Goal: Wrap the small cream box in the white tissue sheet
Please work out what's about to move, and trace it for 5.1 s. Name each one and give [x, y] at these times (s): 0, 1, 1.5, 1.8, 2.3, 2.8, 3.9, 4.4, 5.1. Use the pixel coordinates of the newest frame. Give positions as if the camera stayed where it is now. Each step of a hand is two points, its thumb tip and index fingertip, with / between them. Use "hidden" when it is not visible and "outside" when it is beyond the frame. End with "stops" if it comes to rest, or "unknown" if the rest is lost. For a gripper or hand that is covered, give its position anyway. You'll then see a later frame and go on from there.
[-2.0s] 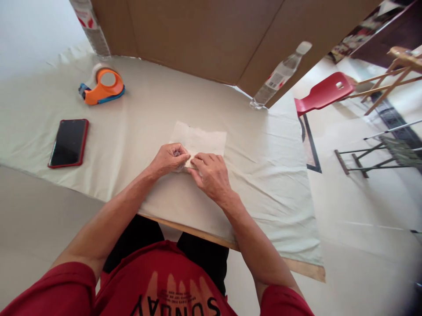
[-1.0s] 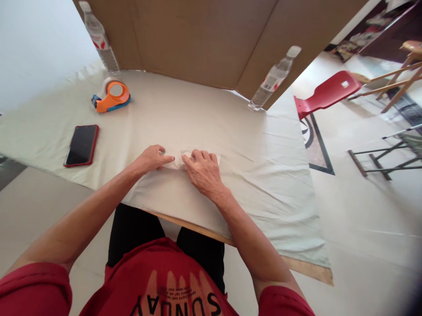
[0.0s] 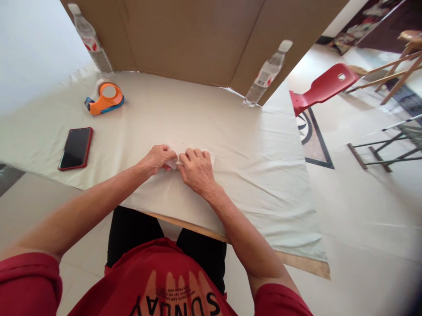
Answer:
white tissue sheet: [187, 158] [198, 162] [196, 157] [198, 153] [199, 152] [197, 151] [194, 149] [193, 148] [187, 144]
left hand: [177, 157]/[173, 155] [180, 163]/[186, 160] [181, 163]/[188, 161] [181, 163]/[188, 160] [182, 162]/[188, 159] [184, 161]/[188, 160] [187, 161]/[189, 159] [187, 161]/[192, 161] [185, 162]/[189, 151]
right hand: [180, 165]/[180, 160] [195, 146]/[188, 140] [190, 136]/[188, 140] [212, 145]/[210, 149] [210, 159]/[223, 150] [204, 159]/[209, 162] [199, 156]/[205, 162] [201, 159]/[207, 163] [189, 160]/[187, 156]

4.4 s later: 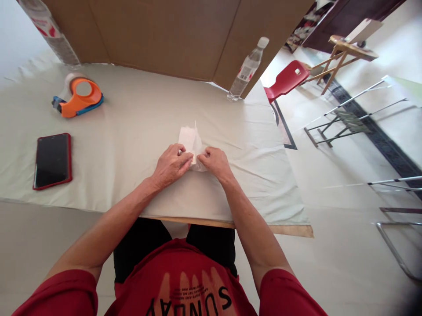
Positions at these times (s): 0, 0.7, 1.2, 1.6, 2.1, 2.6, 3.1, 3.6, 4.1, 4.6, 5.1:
white tissue sheet: [192, 146] [187, 142] [187, 143] [188, 145] [188, 145] [187, 151] [187, 161] stops
left hand: [189, 160]/[192, 159] [186, 161]/[188, 149] [186, 158]/[186, 156] [186, 159]/[187, 152] [187, 158]/[192, 153] [186, 158]/[178, 146] [183, 161]/[185, 157] [186, 162]/[185, 147] [187, 163]/[181, 142] stops
right hand: [200, 156]/[207, 159] [193, 158]/[188, 155] [195, 160]/[189, 153] [189, 143]/[191, 144] [188, 139]/[192, 142] [189, 144]/[188, 145] [191, 172]/[185, 159] [191, 152]/[191, 156] [192, 163]/[192, 149] [186, 166]/[185, 151] [187, 161]/[190, 144]

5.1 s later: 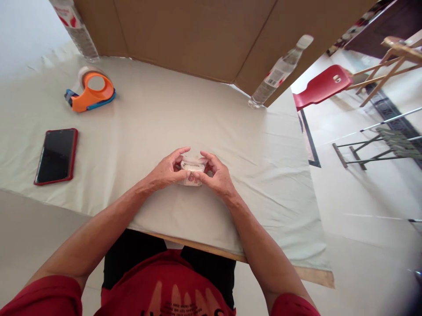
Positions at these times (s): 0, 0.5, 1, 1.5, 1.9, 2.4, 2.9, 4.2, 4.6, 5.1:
left hand: [192, 174]/[191, 149] [193, 176]/[191, 152] [194, 177]/[193, 156] [192, 172]/[192, 158] [192, 172]/[193, 158] [190, 172]/[191, 157] [188, 172]/[190, 157] [186, 168]/[189, 153] [188, 173]/[189, 153] [193, 175]/[190, 149]
right hand: [192, 174]/[198, 153] [195, 170]/[197, 158] [196, 164]/[195, 170] [187, 188]/[187, 167] [189, 184]/[189, 168] [187, 186]/[190, 161] [188, 182]/[190, 159] [189, 180]/[196, 154] [191, 179]/[196, 155] [194, 184]/[194, 162]

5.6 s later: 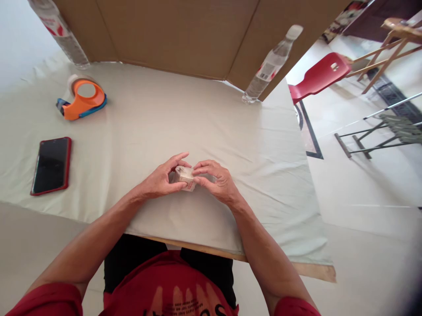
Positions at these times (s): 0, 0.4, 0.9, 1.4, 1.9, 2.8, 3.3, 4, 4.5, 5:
white tissue sheet: [186, 176] [187, 180] [193, 176] [198, 175] [195, 177] [198, 164] [196, 163] [192, 156] [189, 176] [191, 173]
small cream box: [187, 178] [188, 182] [192, 182] [197, 183] [194, 181] [190, 178] [190, 178] [189, 170] [189, 170] [216, 162]
left hand: [185, 184]/[189, 153] [186, 189]/[193, 158] [189, 185]/[192, 154] [193, 191]/[195, 155] [191, 180]/[195, 170] [186, 170]/[182, 156] [185, 172]/[181, 162] [172, 163]/[172, 145] [175, 171]/[179, 168] [190, 197]/[190, 160]
right hand: [194, 178]/[192, 176] [197, 172]/[196, 177] [206, 163]/[202, 160] [210, 157]/[209, 164] [220, 154]/[222, 152] [212, 160]/[212, 165] [210, 160]/[210, 164] [206, 164]/[210, 150] [197, 200]/[195, 200] [213, 171]/[214, 154]

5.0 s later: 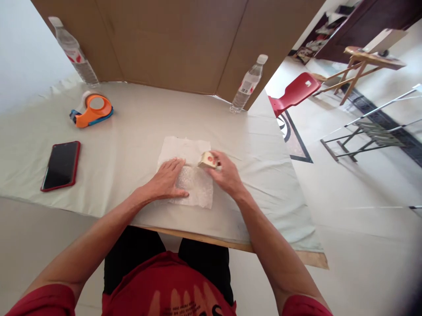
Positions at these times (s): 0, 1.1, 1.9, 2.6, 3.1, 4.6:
white tissue sheet: [187, 171] [187, 169] [184, 168] [185, 168] [186, 156] [185, 160]
small cream box: [208, 161] [235, 165] [186, 169] [184, 169] [186, 167] hidden
left hand: [187, 193]/[186, 161] [181, 186]/[180, 159] [179, 191]/[180, 159] [170, 184]/[176, 185] [182, 171]/[178, 169] [164, 169]/[161, 165]
right hand: [206, 168]/[206, 154] [232, 167]/[235, 156] [186, 176]/[185, 161] [195, 183]/[193, 163] [195, 164]/[201, 167] [182, 180]/[179, 175]

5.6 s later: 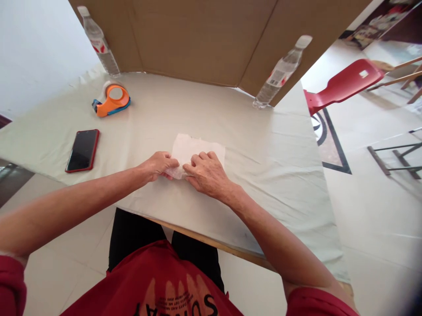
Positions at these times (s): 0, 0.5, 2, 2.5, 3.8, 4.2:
white tissue sheet: [196, 155] [203, 154] [204, 160] [204, 159] [201, 154] [200, 152]
left hand: [179, 165]/[177, 163] [187, 164]/[185, 163] [196, 177]/[201, 171] [195, 176]/[199, 175] [195, 176]/[201, 163] [199, 171]/[200, 167]
right hand: [188, 175]/[189, 172] [194, 183]/[190, 173] [213, 168]/[218, 160] [208, 166]/[216, 154] [201, 176]/[201, 155] [200, 182]/[198, 156]

